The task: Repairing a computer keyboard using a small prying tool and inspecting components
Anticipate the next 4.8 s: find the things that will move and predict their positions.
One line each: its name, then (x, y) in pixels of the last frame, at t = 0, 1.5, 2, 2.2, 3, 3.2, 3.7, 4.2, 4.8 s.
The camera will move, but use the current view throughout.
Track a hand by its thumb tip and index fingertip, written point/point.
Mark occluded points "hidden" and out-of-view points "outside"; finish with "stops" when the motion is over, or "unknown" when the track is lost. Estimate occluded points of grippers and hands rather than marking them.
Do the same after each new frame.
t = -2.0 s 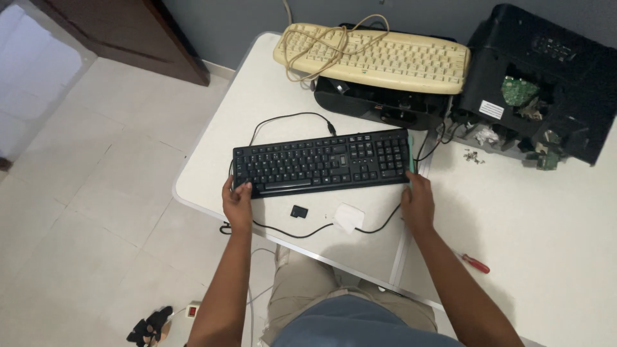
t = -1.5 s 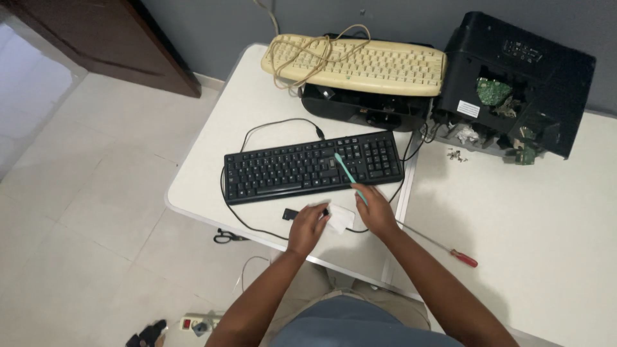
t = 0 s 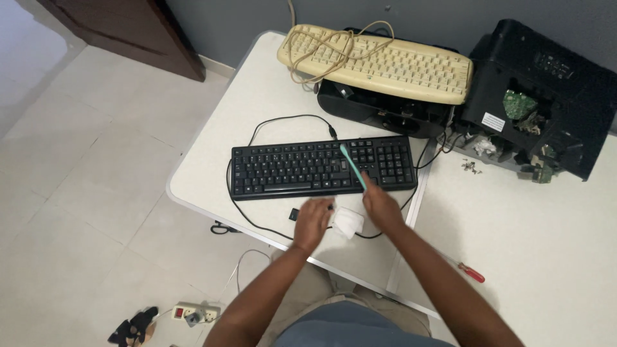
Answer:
black keyboard: (323, 168) (326, 176) (325, 179) stops
teal toothbrush: (356, 170) (370, 178) (357, 188) (360, 190) (365, 183) (363, 185) (382, 223) (387, 227) (389, 229)
small black keycap: (331, 206) (295, 148) (306, 160) (311, 165) (330, 186) (329, 181) (346, 210) (352, 216) (356, 218)
left hand: (332, 209)/(333, 197) (301, 152)/(300, 144) (341, 205)/(340, 192) (342, 205)/(341, 193) (331, 192)/(329, 180) (326, 187)/(325, 176) (347, 220)/(345, 196) (352, 225)/(354, 203) (354, 231)/(358, 207)
right hand: (368, 193)/(363, 171) (379, 200)/(377, 182) (369, 207)/(363, 189) (372, 211)/(366, 192) (373, 204)/(367, 187) (376, 206)/(368, 190) (407, 248)/(401, 225) (416, 245)/(410, 228) (425, 244)/(419, 228)

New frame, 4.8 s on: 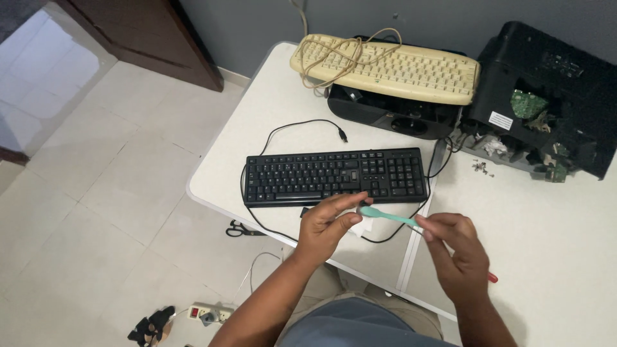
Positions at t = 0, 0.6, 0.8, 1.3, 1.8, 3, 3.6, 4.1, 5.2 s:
teal toothbrush: (394, 218) (399, 201) (393, 204) (392, 213) (403, 210) (393, 207) (395, 208) (404, 203) (401, 205)
small black keycap: (362, 205) (356, 197) (352, 195) (355, 195) (356, 198) (358, 201) stops
left hand: (360, 218)/(363, 196) (353, 208)/(354, 186) (351, 204)/(354, 182) (349, 203)/(353, 183) (350, 204)/(355, 186) (357, 208)/(359, 188) (354, 207)/(356, 189) (355, 209)/(357, 191) (354, 206)/(361, 189)

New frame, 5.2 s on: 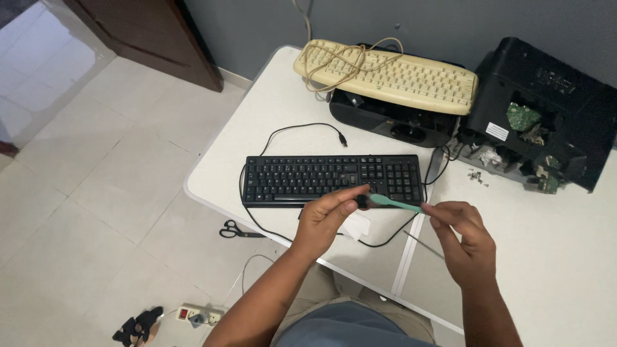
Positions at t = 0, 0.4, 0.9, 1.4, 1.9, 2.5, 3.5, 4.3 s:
teal toothbrush: (401, 205) (391, 207) (406, 190) (385, 196) (397, 187) (396, 189) (388, 176) (395, 179)
small black keycap: (362, 200) (358, 187) (357, 179) (353, 177) (350, 176) (350, 178) (347, 163) (354, 172)
left hand: (356, 204)/(364, 188) (353, 190)/(361, 175) (351, 179)/(357, 166) (346, 177)/(353, 167) (344, 174)/(349, 164) (346, 181)/(345, 166) (340, 162)/(349, 155) (347, 171)/(354, 160)
right hand: (431, 222)/(425, 207) (426, 223)/(419, 209) (438, 207)/(429, 198) (424, 209)/(417, 203) (425, 205)/(419, 195) (423, 208)/(417, 196) (424, 189)/(415, 179) (432, 197)/(422, 187)

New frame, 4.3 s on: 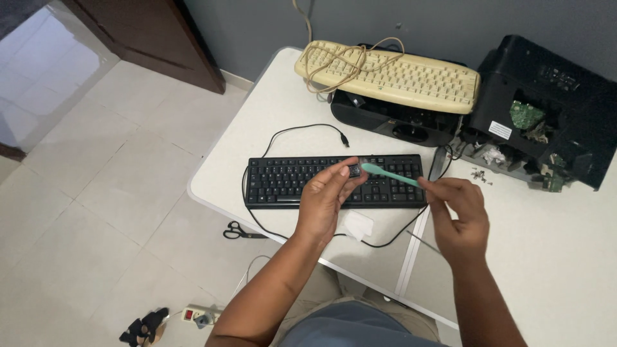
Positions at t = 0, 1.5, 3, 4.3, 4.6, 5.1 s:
teal toothbrush: (395, 176) (402, 181) (396, 184) (400, 184) (404, 178) (396, 194)
left hand: (347, 169)/(354, 158) (351, 179)/(361, 165) (351, 177)/(355, 163) (356, 183)/(360, 168) (358, 183)/(362, 168) (352, 175)/(346, 158)
right hand: (432, 194)/(421, 185) (434, 199)/(426, 188) (433, 200)/(424, 192) (432, 199)/(426, 190) (435, 199)/(428, 189) (419, 214)/(413, 206)

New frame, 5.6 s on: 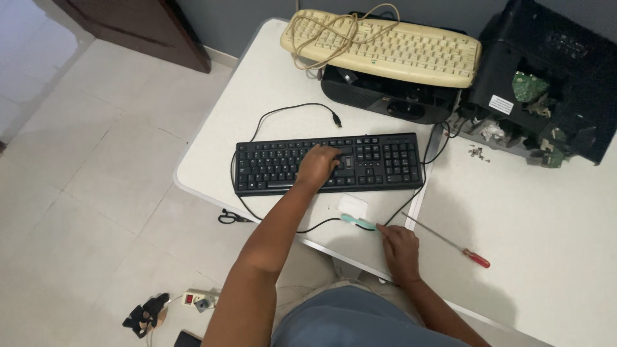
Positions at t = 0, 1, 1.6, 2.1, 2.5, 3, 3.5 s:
left hand: (338, 162)/(339, 152) (337, 165)/(338, 149) (334, 177)/(332, 159) stops
right hand: (387, 237)/(376, 225) (384, 237)/(375, 225) (375, 211)/(368, 201) (337, 160)/(334, 155) (340, 161)/(339, 158) (338, 160)/(336, 160) (352, 167)/(336, 156)

